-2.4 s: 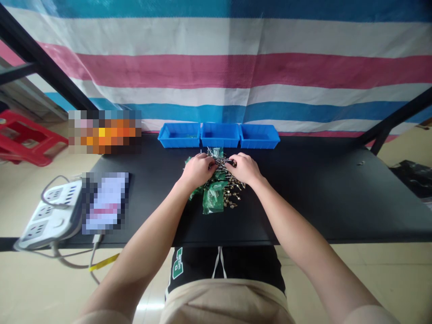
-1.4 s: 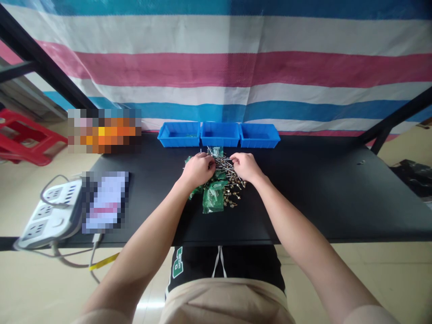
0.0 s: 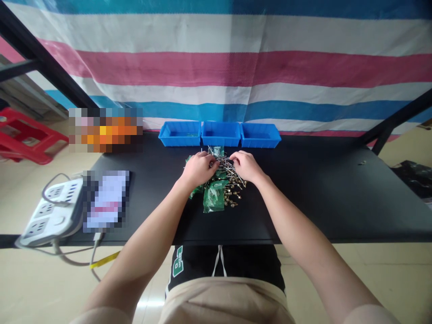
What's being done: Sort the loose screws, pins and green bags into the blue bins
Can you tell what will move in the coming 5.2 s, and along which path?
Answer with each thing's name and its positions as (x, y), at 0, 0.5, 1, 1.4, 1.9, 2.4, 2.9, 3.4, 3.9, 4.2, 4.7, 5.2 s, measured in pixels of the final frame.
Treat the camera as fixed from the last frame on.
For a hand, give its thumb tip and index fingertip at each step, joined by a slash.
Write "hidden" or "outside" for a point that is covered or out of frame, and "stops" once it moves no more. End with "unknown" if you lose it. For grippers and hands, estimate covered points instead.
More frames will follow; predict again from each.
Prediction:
left hand: (218, 162)/(214, 165) (218, 162)/(214, 165) (218, 162)/(214, 165) (218, 161)/(216, 151) (226, 166)/(227, 163) (221, 161)/(222, 159) (221, 162)/(221, 161) (219, 157)/(216, 157) (216, 155)/(214, 154) (216, 156)/(215, 156) (216, 157)/(216, 156) (213, 155)/(213, 153)
right hand: (236, 161)/(228, 161) (232, 164)/(227, 163) (230, 163)/(228, 160) (231, 157)/(229, 152) (219, 164)/(223, 148) (220, 159)/(219, 160) (220, 164)/(223, 165) (218, 165)/(214, 154) (220, 160)/(225, 137) (219, 156)/(226, 136) (223, 156)/(230, 136) (223, 157)/(230, 140)

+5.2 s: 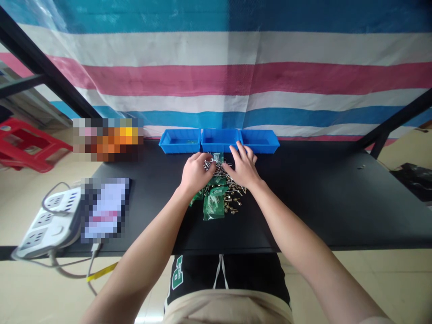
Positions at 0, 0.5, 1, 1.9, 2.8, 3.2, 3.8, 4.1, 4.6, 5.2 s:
left hand: (213, 162)/(213, 160) (210, 162)/(210, 162) (213, 168)/(212, 166) (213, 168)/(213, 167) (217, 168)/(218, 160) (221, 169)/(223, 166) (217, 165)/(218, 164) (216, 163)/(218, 161) (216, 163)/(213, 155) (216, 166)/(216, 163)
right hand: (223, 163)/(230, 147) (235, 158)/(236, 163) (232, 164)/(231, 164) (226, 171)/(224, 170) (224, 170)/(222, 173) (223, 166)/(222, 166) (223, 170)/(216, 161) (221, 172)/(215, 161) (229, 159)/(229, 142) (227, 160)/(233, 143)

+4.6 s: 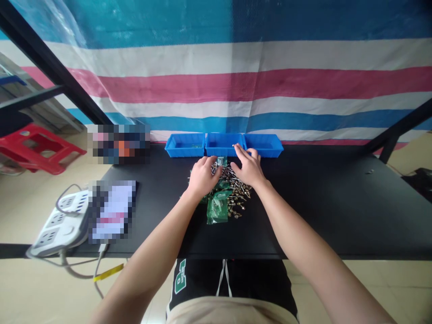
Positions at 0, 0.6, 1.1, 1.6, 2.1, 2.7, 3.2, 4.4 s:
left hand: (220, 166)/(217, 159) (220, 169)/(220, 166) (220, 170)/(219, 168) (219, 169)/(219, 167) (220, 170)/(219, 167) (221, 174)/(221, 170) (221, 174)/(222, 170) (226, 172)/(230, 167)
right hand: (233, 163)/(233, 145) (231, 164)/(237, 147) (232, 163)/(235, 154) (232, 167)/(232, 164) (230, 171)/(232, 169) (231, 170)/(230, 170) (234, 170)/(233, 174) (230, 168)/(229, 172)

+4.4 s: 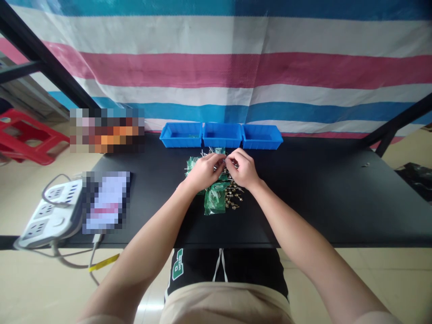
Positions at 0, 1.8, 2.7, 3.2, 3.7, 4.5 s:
silver screw: (225, 158) (253, 146) hidden hidden hidden hidden
left hand: (223, 163)/(228, 158) (217, 160)/(218, 155) (217, 165)/(219, 161) (217, 165)/(220, 161) (218, 163)/(218, 157) (216, 163)/(216, 165)
right hand: (228, 160)/(227, 164) (248, 143)/(245, 146) (225, 164)/(221, 161) (225, 164)/(221, 164) (227, 160)/(225, 161) (221, 163)/(214, 159)

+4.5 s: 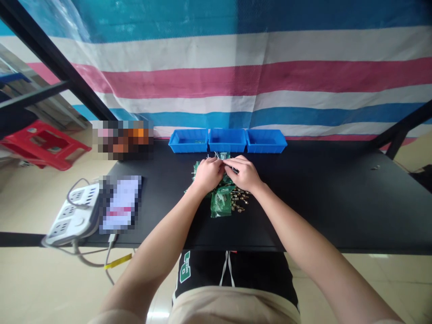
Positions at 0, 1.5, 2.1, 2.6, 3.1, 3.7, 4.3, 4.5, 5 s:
silver screw: hidden hidden hidden hidden hidden (228, 162) (226, 161) (226, 160) (249, 143)
left hand: (221, 166)/(222, 169) (224, 168)/(223, 168) (223, 170)/(228, 171) (224, 169)/(227, 172) (225, 168)/(226, 170) (227, 170)/(233, 161) (226, 161)/(225, 159) (226, 160)/(224, 160) (227, 164)/(224, 153)
right hand: (226, 167)/(220, 162) (231, 163)/(231, 156) (229, 171)/(227, 172) (229, 170)/(227, 173) (230, 167)/(226, 171) (228, 163)/(233, 170) (228, 165)/(226, 165) (229, 164)/(227, 167) (248, 146)/(248, 152)

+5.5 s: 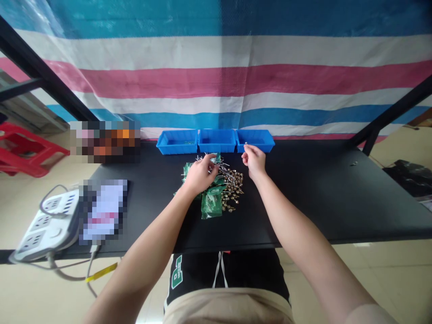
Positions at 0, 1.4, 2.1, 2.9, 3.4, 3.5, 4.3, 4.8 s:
silver screw: hidden hidden hidden hidden hidden hidden (220, 163) (245, 143)
left hand: (217, 167)/(217, 157) (213, 171)/(218, 169) (214, 172)/(218, 167) (216, 168)/(216, 167) (213, 158)/(211, 157) (211, 157)/(210, 155) (208, 159)/(209, 151) (211, 158)/(211, 156)
right hand: (243, 144)/(243, 147) (221, 170)/(218, 167) (221, 170)/(220, 172) (220, 169)/(218, 169) (216, 170)/(213, 173) (216, 170)/(214, 173) (221, 164)/(221, 168) (246, 146)/(246, 148)

